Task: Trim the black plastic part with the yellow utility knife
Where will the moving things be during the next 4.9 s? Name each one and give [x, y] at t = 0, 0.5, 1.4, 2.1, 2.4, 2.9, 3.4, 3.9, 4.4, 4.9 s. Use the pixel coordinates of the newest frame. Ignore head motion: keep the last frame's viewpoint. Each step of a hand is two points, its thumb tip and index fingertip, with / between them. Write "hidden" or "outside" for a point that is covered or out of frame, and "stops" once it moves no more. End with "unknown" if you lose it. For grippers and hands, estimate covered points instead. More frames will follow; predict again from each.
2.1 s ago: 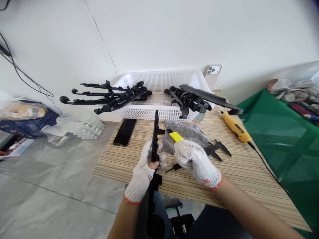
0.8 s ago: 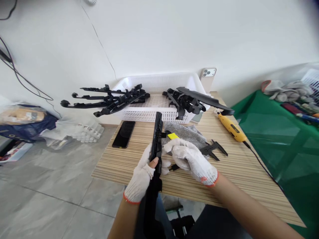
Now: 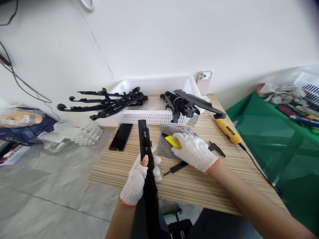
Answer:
yellow utility knife: [174, 142] [176, 138] [172, 148] [173, 143] [172, 149] stops
left hand: [150, 154]/[153, 149] [153, 153]/[156, 155] [154, 155]/[152, 152] [155, 155]/[154, 154] [156, 154]/[154, 154] [156, 154]/[154, 154] [156, 154]/[154, 154] [155, 154]/[154, 155] [156, 154]/[155, 154] [156, 154]/[154, 152]
right hand: [174, 147]/[175, 138] [177, 141]/[176, 131] [172, 150]/[169, 146] [172, 144]/[171, 141] [171, 150]/[168, 146] [169, 151]/[167, 147] [170, 151]/[168, 148] stops

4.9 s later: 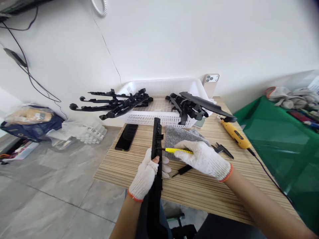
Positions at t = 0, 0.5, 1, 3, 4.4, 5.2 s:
long black plastic part: [158, 180] [158, 180] [157, 180] [152, 181] [150, 196] [155, 199]
yellow utility knife: [177, 151] [177, 151] [177, 150] [178, 152] [180, 148] [179, 164]
left hand: [162, 155]/[160, 154] [162, 155]/[159, 152] [164, 156]/[159, 147] [154, 148]/[162, 155] [148, 139]/[154, 140] [165, 174]/[167, 164]
right hand: [176, 152]/[175, 152] [175, 154]/[174, 151] [179, 152]/[186, 150] [173, 156]/[186, 150] [175, 154]/[189, 149] [178, 171]/[182, 171]

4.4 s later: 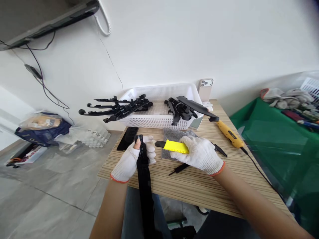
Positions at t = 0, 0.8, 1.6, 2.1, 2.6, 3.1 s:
long black plastic part: [145, 188] [151, 192] [150, 197] stops
yellow utility knife: [175, 147] [174, 162] [177, 156] [176, 149] [175, 150] [176, 152]
left hand: [144, 138]/[151, 140] [159, 169]/[164, 163] [161, 168]/[162, 161] [161, 168]/[162, 162] [161, 168]/[161, 164] [160, 167]/[161, 166]
right hand: [170, 152]/[184, 148] [171, 167]/[177, 168] [176, 161]/[170, 150] [174, 159]/[169, 149] stops

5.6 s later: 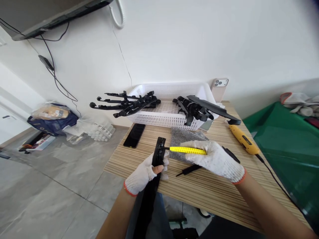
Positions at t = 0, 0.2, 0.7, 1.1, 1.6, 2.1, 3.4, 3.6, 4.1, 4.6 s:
long black plastic part: [150, 191] [149, 191] [148, 191] [147, 194] [152, 186] [158, 188] [148, 184] stops
yellow utility knife: [186, 150] [185, 150] [181, 152] [178, 155] [184, 163] [201, 164] [190, 147] [190, 147] [184, 155] [188, 154]
left hand: [166, 166]/[168, 157] [167, 170]/[166, 158] [166, 167]/[163, 156] [164, 162]/[160, 148] [163, 159]/[159, 147] [170, 167]/[168, 153] [173, 154]/[170, 151] [171, 154]/[168, 152] [167, 151]/[165, 144] [167, 152]/[165, 144]
right hand: [184, 157]/[179, 148] [183, 156]/[178, 146] [178, 159]/[174, 150] [177, 158]/[174, 154] [186, 164]/[182, 158] [199, 169]/[200, 158] [187, 151]/[183, 144] [187, 151]/[184, 148] [184, 158]/[181, 156] [186, 157]/[184, 155]

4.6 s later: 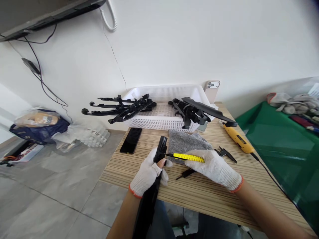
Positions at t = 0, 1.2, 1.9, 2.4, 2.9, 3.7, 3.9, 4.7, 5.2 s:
long black plastic part: [151, 193] [150, 196] [151, 197] [151, 197] [151, 196] [153, 195] [155, 198] [156, 201] [156, 201]
yellow utility knife: [187, 157] [187, 160] [189, 151] [189, 151] [189, 151] [193, 150] [195, 150] [186, 162] [188, 161]
left hand: [167, 158]/[164, 149] [168, 165]/[164, 146] [169, 165]/[167, 151] [169, 165]/[166, 150] [167, 159]/[166, 152] [153, 133]/[163, 142] [160, 143]/[166, 146] [169, 169]/[167, 175] [169, 169]/[166, 175]
right hand: [186, 161]/[183, 158] [185, 164]/[181, 157] [185, 154]/[183, 150] [185, 155]/[184, 149] [185, 156]/[184, 148] [190, 153]/[187, 145] [191, 154]/[188, 144] [184, 165]/[182, 164] [185, 165]/[186, 166]

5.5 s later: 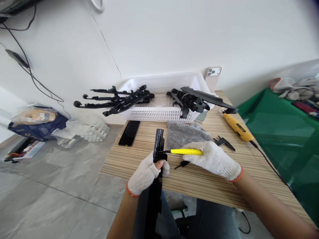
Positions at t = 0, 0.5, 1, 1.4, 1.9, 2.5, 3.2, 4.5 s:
yellow utility knife: [185, 151] [184, 152] [187, 150] [186, 153] [186, 154] [186, 156] [183, 154] [188, 145]
left hand: [167, 159]/[165, 161] [166, 159]/[164, 163] [167, 160]/[165, 161] [166, 160]/[165, 166] [167, 161]/[166, 171] [167, 163]/[167, 170] [167, 163]/[166, 171] [167, 160]/[168, 160]
right hand: [183, 155]/[181, 151] [182, 156]/[182, 153] [183, 155]/[192, 162] [182, 158]/[189, 162] [181, 160]/[193, 166] [183, 161]/[193, 172] [184, 161]/[196, 172] [199, 154]/[193, 157]

